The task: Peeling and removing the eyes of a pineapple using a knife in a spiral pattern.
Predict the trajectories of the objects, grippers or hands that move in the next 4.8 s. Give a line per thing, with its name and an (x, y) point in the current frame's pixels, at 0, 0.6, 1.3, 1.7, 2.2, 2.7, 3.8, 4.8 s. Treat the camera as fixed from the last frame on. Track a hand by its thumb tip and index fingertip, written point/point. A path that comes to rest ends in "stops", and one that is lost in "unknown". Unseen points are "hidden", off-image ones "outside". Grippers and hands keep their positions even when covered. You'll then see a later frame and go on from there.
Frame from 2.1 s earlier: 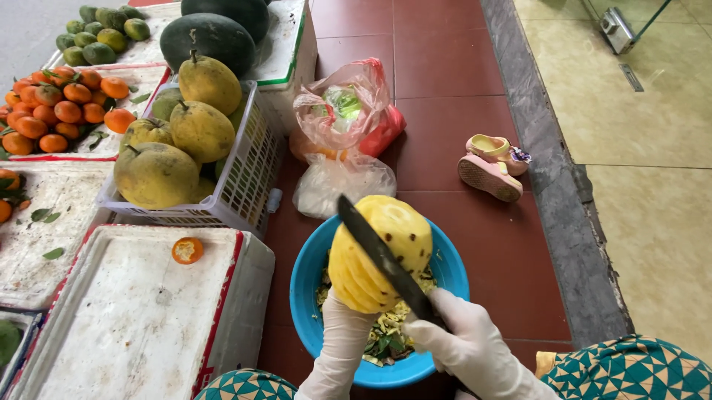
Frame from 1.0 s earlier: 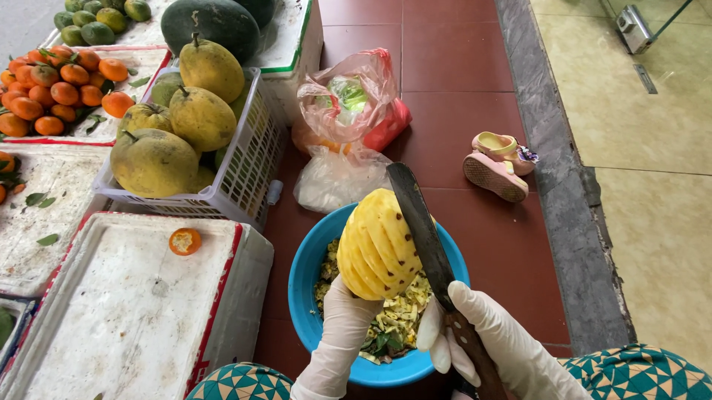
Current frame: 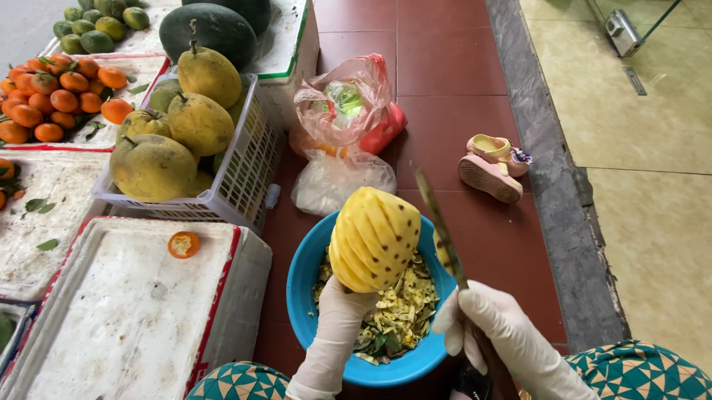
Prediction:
peeled yellow pineapple: (374, 240) (375, 217) (374, 230) (377, 233) (383, 236) (385, 241) (373, 230) (368, 226)
dark-bladed knife with wooden handle: (461, 278) (431, 269) (426, 279) (417, 265) (448, 278) (447, 282) (423, 297) (425, 279)
left hand: (361, 274)/(362, 264) (378, 287)/(373, 273) (362, 301)/(360, 292) (358, 300)/(360, 293) (375, 303)/(382, 287) (369, 312)/(371, 299) (359, 301)/(361, 285) (360, 289)/(356, 274)
right hand: (462, 290)/(442, 325) (435, 296)/(456, 318) (434, 308)/(440, 315) (419, 295)/(427, 306) (468, 290)/(437, 350) (467, 292)/(434, 353) (427, 323)/(441, 338) (441, 294)/(415, 347)

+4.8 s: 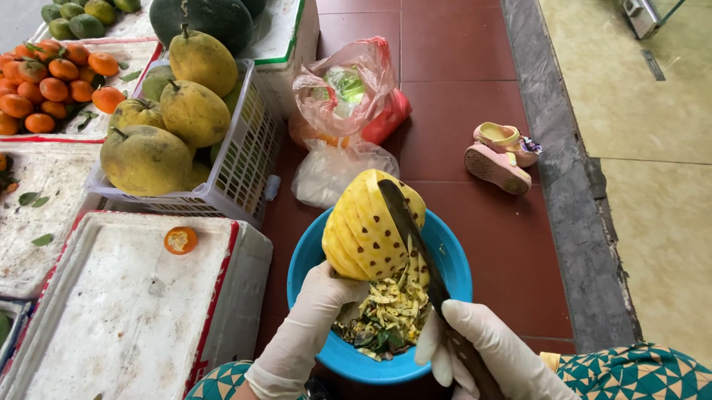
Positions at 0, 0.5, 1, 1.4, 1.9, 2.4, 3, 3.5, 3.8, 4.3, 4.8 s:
peeled yellow pineapple: (373, 226) (386, 234) (389, 234) (377, 222) (376, 222) (382, 227) (391, 229) (390, 232) (391, 234) (409, 245) (374, 221)
dark-bladed knife with wooden handle: (435, 287) (438, 292) (459, 274) (420, 302) (419, 301) (413, 292) (409, 297) (433, 292) (433, 293) (433, 276) (409, 310)
left hand: (364, 292)/(360, 277) (367, 304)/(366, 286) (371, 300)/(371, 281) (366, 293)/(358, 277) (365, 293)/(358, 280) (365, 293)/(360, 275) (378, 299)/(369, 286) (376, 302)/(372, 285) (375, 302)/(370, 286) (383, 300)/(386, 285) (368, 290)/(362, 275)
right hand: (452, 303)/(424, 360) (452, 300)/(423, 358) (466, 285)/(433, 335) (423, 330)/(438, 345) (421, 327)/(432, 341) (416, 315)/(421, 333) (415, 333)/(420, 348) (448, 305)/(422, 360) (449, 305)/(421, 361) (441, 278)/(413, 332) (416, 337)/(420, 340)

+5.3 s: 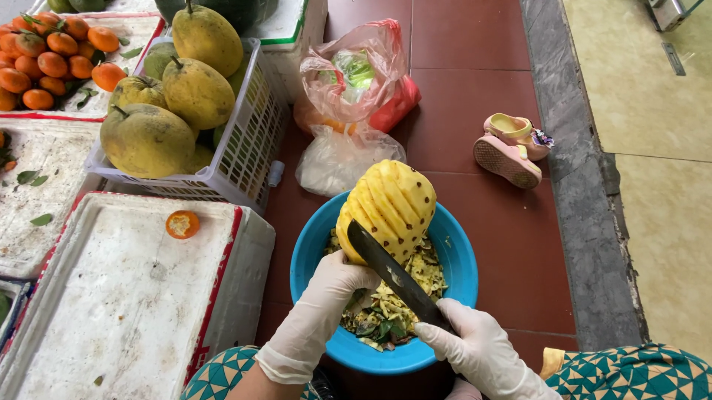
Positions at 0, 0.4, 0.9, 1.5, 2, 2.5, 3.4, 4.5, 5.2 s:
peeled yellow pineapple: (386, 214) (397, 215) (395, 219) (396, 220) (409, 228) (379, 213) (380, 218) (384, 215) (379, 218)
dark-bladed knife with wooden handle: (416, 298) (414, 277) (427, 291) (429, 294) (422, 274) (418, 308) (413, 305) (407, 293) (421, 299)
left hand: (376, 286)/(371, 271) (383, 279)/(382, 261) (381, 290)/(375, 276) (382, 290)/(378, 278) (387, 291)/(385, 276) (376, 277)/(381, 277) (375, 283)/(385, 279) (387, 285)/(388, 285) (378, 284)/(392, 285)
right hand: (419, 323)/(429, 333) (411, 305)/(414, 324) (448, 305)/(419, 362) (448, 308)/(417, 363) (435, 278)/(404, 331) (421, 331)/(424, 350) (418, 333)/(417, 333) (417, 332)/(405, 355) (440, 314)/(414, 366)

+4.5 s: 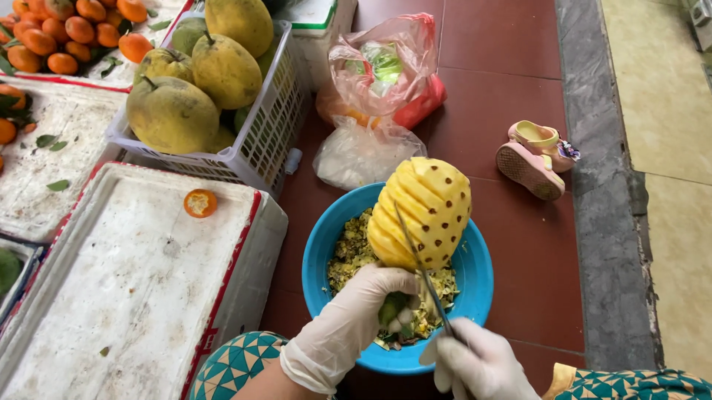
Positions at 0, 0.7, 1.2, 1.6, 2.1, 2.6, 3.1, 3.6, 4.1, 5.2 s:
peeled yellow pineapple: (419, 213) (414, 216) (426, 228) (414, 215) (419, 214) (424, 214) (421, 214) (430, 222) (446, 238) (417, 218)
dark-bladed knife with wooden handle: (434, 296) (454, 303) (444, 289) (460, 306) (454, 306) (451, 295) (482, 302) (476, 305) (469, 297) (457, 303)
left hand: (418, 285)/(417, 285) (409, 283)/(421, 286) (419, 299)/(423, 300) (412, 285)/(418, 285) (407, 291)/(420, 288) (418, 293)/(414, 294) (407, 287)/(415, 289) (410, 296)/(421, 298) (422, 310)/(415, 299) (400, 292)/(411, 297)
right hand: (443, 336)/(427, 358) (474, 321)/(442, 371) (453, 304)/(424, 349) (470, 339)/(456, 357) (465, 346)/(475, 354) (455, 327)/(459, 346) (500, 325)/(472, 379) (494, 329)/(471, 385) (488, 307)/(452, 363) (468, 342)/(484, 357)

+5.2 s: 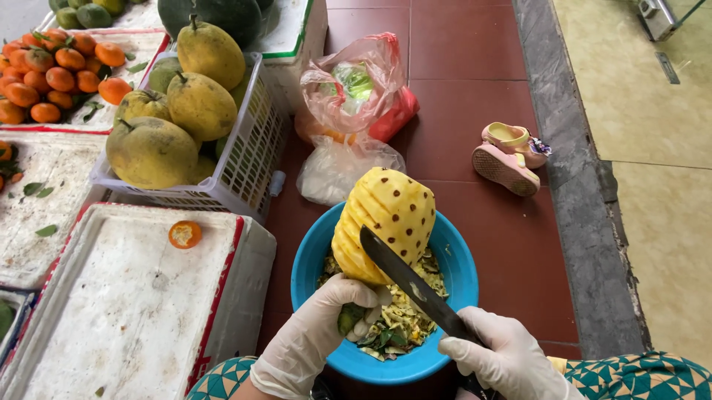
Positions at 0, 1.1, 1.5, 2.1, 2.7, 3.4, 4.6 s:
peeled yellow pineapple: (384, 226) (400, 239) (398, 232) (405, 239) (404, 241) (407, 229) (410, 233)
dark-bladed knife with wooden handle: (432, 303) (431, 306) (432, 294) (457, 305) (447, 300) (469, 275) (453, 303)
left hand: (373, 298)/(386, 302) (390, 319)/(384, 321) (392, 310)/(389, 307) (382, 313)/(401, 313) (383, 317)/(403, 317) (398, 301)/(397, 293) (388, 308)/(412, 306)
right hand: (443, 340)/(461, 353) (439, 346)/(457, 357) (437, 325)/(434, 341) (478, 325)/(424, 323) (468, 331)/(448, 379) (485, 286)/(446, 342) (464, 339)/(463, 343)

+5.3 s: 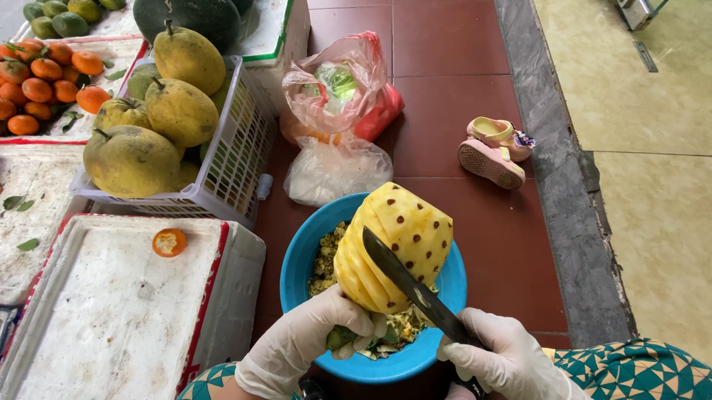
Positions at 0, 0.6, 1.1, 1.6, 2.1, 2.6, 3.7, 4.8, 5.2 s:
peeled yellow pineapple: (393, 247) (399, 248) (401, 254) (406, 261) (414, 263) (376, 227) (372, 228) (359, 228) (363, 227)
dark-bladed knife with wooden handle: (433, 308) (467, 303) (448, 301) (447, 299) (448, 285) (423, 330) (402, 321) (390, 297) (420, 309)
left hand: (366, 329)/(382, 327) (374, 323)/(406, 313) (370, 329)/(388, 338) (376, 340)/(389, 347) (390, 341)/(391, 343) (364, 300)/(377, 306) (362, 296)/(378, 317) (364, 300)/(361, 331) (355, 298)/(369, 307)
right hand: (443, 345)/(450, 355) (489, 331)/(443, 361) (471, 328)/(396, 316) (466, 326)/(415, 335) (465, 301)/(435, 362) (438, 365)/(437, 364) (411, 353)/(416, 351) (400, 339)/(395, 350) (448, 329)/(424, 342)

